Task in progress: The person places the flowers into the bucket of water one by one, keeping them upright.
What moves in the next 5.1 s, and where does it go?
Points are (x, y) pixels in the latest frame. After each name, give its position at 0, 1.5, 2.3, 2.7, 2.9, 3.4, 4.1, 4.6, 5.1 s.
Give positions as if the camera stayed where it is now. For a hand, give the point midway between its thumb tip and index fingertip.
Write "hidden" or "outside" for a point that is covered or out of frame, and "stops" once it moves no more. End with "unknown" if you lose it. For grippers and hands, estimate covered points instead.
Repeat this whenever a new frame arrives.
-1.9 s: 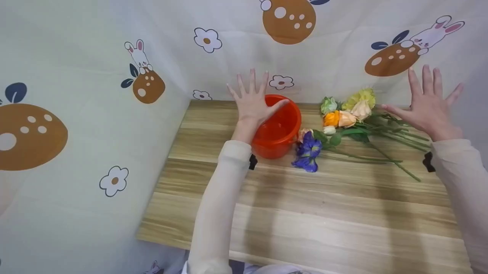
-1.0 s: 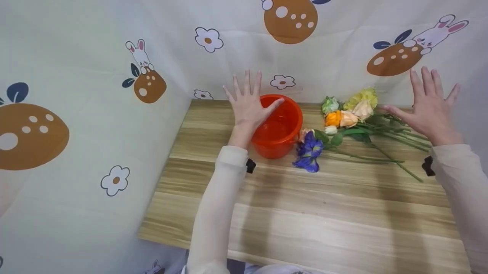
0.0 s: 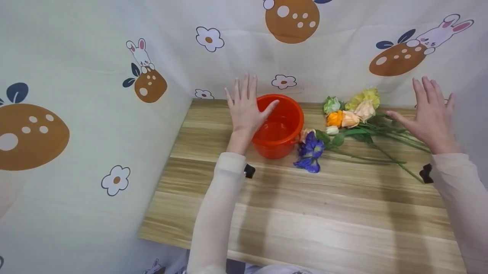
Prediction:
left hand: (264, 90) (255, 104) (251, 116) (249, 121) (249, 123) (249, 126) stops

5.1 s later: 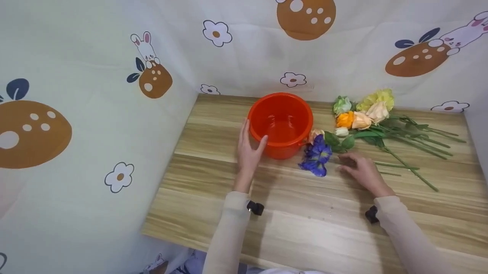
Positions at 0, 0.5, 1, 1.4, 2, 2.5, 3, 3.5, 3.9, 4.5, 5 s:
blue iris flower: (317, 155) (317, 156) (319, 152) (324, 145) (330, 133) (334, 123) (336, 110) (332, 91) (320, 74) (296, 55) (285, 65)
right hand: (336, 164) (334, 166) (336, 165) (340, 161) (341, 152) (344, 143) (344, 131) (337, 115) (324, 99) (296, 82) (285, 88)

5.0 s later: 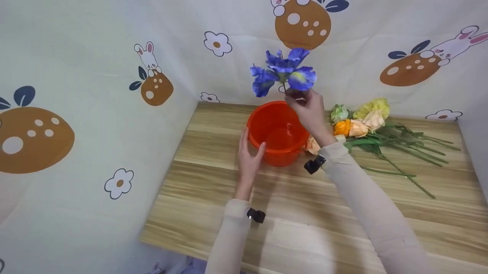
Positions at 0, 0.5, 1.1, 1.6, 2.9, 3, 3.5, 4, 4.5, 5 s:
blue iris flower: (283, 74) (269, 99) (262, 107) (256, 99) stops
peach rose with leafy stem: (313, 146) (313, 146) (313, 146) (313, 146) (313, 146) (313, 146) (313, 146) (313, 146) (313, 146) (331, 150)
right hand: (283, 96) (274, 119) (272, 125) (279, 116) (350, 140) (352, 143) (352, 154) (350, 161) (348, 164) (346, 164)

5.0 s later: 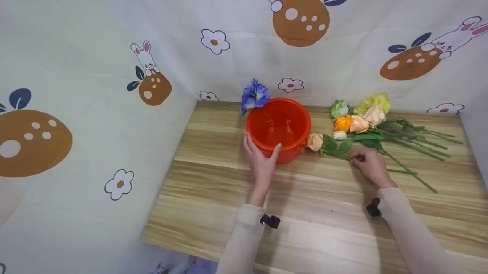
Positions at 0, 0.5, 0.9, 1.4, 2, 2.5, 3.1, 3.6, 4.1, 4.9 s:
peach rose with leafy stem: (331, 148) (332, 146) (335, 142) (339, 135) (341, 129) (344, 120) (341, 106) (336, 93) (328, 80) (317, 65)
right hand: (347, 160) (350, 161) (353, 158) (355, 153) (357, 148) (359, 143) (354, 130) (348, 118) (338, 106) (322, 94)

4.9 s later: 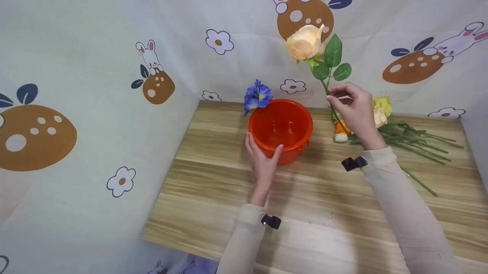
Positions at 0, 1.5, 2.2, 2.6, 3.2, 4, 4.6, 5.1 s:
peach rose with leafy stem: (320, 67) (274, 79) (266, 98) (263, 104) (259, 103) (254, 102) (249, 104) (249, 104)
right hand: (325, 96) (277, 104) (271, 122) (269, 127) stops

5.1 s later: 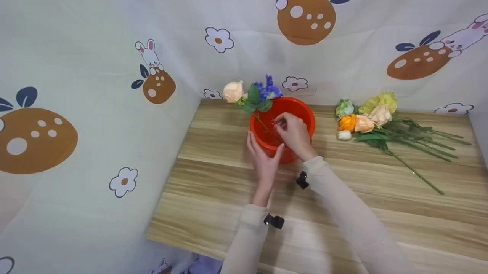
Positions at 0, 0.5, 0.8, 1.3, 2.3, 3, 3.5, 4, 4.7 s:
right hand: (272, 126) (272, 124) (272, 123) (276, 122) (312, 117) (332, 121) (348, 130) (365, 138) (390, 151)

